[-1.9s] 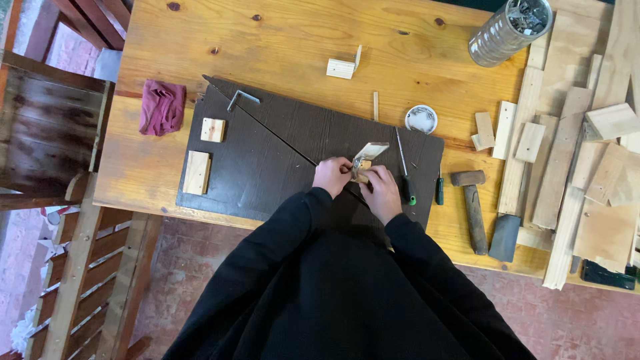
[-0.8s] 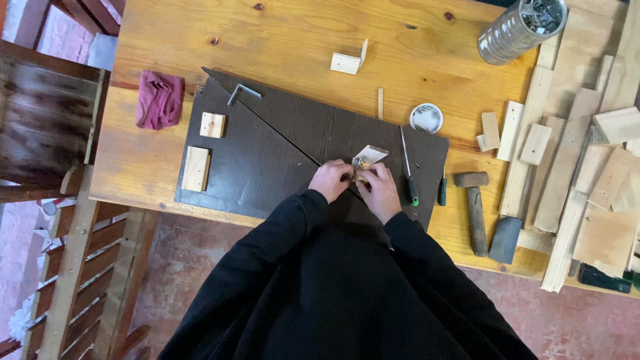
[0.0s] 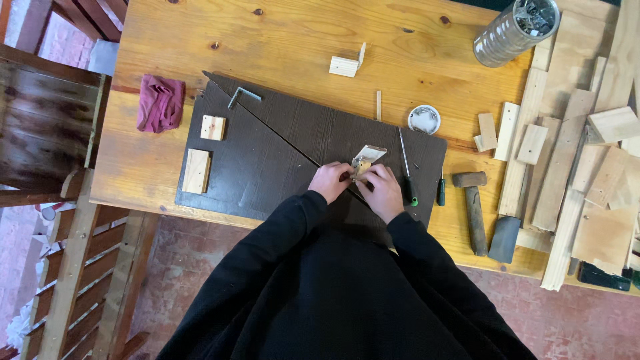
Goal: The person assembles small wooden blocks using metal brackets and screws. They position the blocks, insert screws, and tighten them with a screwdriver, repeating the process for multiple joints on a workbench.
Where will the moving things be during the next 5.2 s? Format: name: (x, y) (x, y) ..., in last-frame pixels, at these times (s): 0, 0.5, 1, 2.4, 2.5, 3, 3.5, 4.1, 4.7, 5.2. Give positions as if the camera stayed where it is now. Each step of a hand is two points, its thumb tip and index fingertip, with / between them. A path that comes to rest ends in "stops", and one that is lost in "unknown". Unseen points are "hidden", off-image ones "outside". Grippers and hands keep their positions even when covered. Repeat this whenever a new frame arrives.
screwdriver with black and green handle: (407, 173) (405, 159) (448, 160) (377, 178) (377, 177) (373, 178) (368, 175) (364, 179) (377, 176) (382, 175)
right hand: (357, 183)/(360, 178) (379, 174)/(382, 172) (461, 172)/(466, 161) (391, 183)/(383, 170) (394, 182)/(386, 169) (383, 186)/(370, 172) (374, 181)/(371, 164) (365, 184)/(362, 166) (381, 183)/(380, 166) (387, 177)/(393, 158)

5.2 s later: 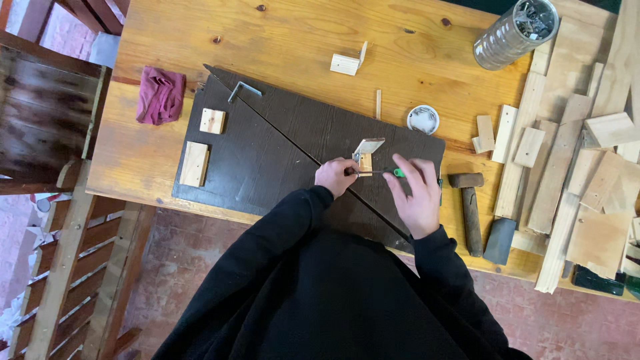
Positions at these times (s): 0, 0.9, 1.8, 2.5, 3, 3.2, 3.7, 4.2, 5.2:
screwdriver with black and green handle: (384, 173) (367, 173) (373, 176) (377, 174) (378, 173) (375, 174) (372, 172) stops
right hand: (390, 174)/(396, 155) (371, 179)/(366, 156) (376, 177)/(373, 159) (380, 172)/(381, 156) (387, 177)/(379, 153) (379, 178)/(373, 158) (376, 178)/(366, 155) (376, 174)/(369, 155) (372, 173)/(367, 161)

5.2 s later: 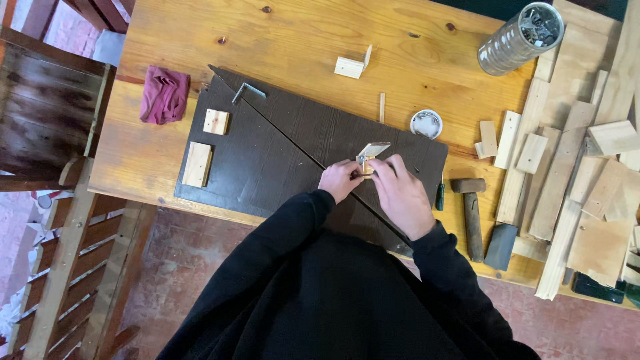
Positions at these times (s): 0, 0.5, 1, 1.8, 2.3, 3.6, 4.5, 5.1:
screwdriver with black and green handle: (371, 175) (378, 174) (384, 175) (387, 171) (383, 173) (383, 179) (389, 183) (389, 186)
right hand: (376, 177)/(371, 165) (385, 176)/(381, 168) (402, 184)/(396, 180) (395, 171)/(399, 172) (399, 174)/(395, 175) (399, 187)/(394, 180) (400, 188)/(397, 186) (402, 193)/(397, 194)

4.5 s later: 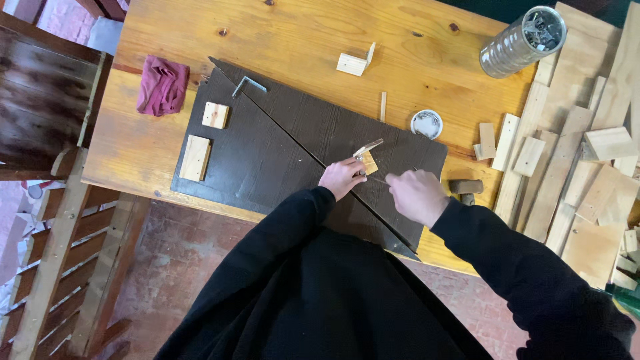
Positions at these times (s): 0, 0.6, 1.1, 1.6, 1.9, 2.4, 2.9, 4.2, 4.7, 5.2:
L-shaped wooden block assembly with metal bracket: (367, 157) (366, 158) (367, 158) (366, 158) (365, 157) (366, 156) (367, 156) (338, 126) (310, 53) (313, 48)
screwdriver with black and green handle: (387, 183) (386, 187) (387, 188) (384, 192) (387, 192) (397, 194) (392, 192) (407, 172) (414, 176) (414, 176)
left hand: (365, 179)/(362, 174) (365, 178)/(362, 174) (365, 179)/(362, 175) (362, 180)/(360, 175) (362, 180)/(360, 175) (362, 181)/(361, 174) (364, 180)/(362, 175) (341, 129)/(332, 129) (309, 53)/(303, 55) (318, 49)/(310, 34)
right hand: (398, 188)/(395, 186) (400, 194)/(394, 194) (402, 196)/(397, 194) (401, 205)/(395, 199) (401, 205)/(396, 197) (399, 206)/(399, 198) (400, 204)/(401, 203) (409, 179)/(416, 168) (380, 180)/(379, 171) (381, 180)/(379, 171)

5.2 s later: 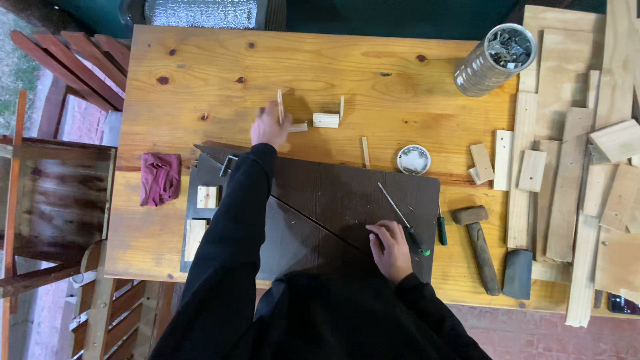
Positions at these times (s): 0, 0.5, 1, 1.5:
L-shaped wooden block assembly with metal bracket: (286, 116) (288, 109) (292, 100) (292, 102)
left hand: (290, 116)/(280, 104) (294, 125)/(295, 112) (317, 130)/(321, 111) (315, 124)/(317, 119)

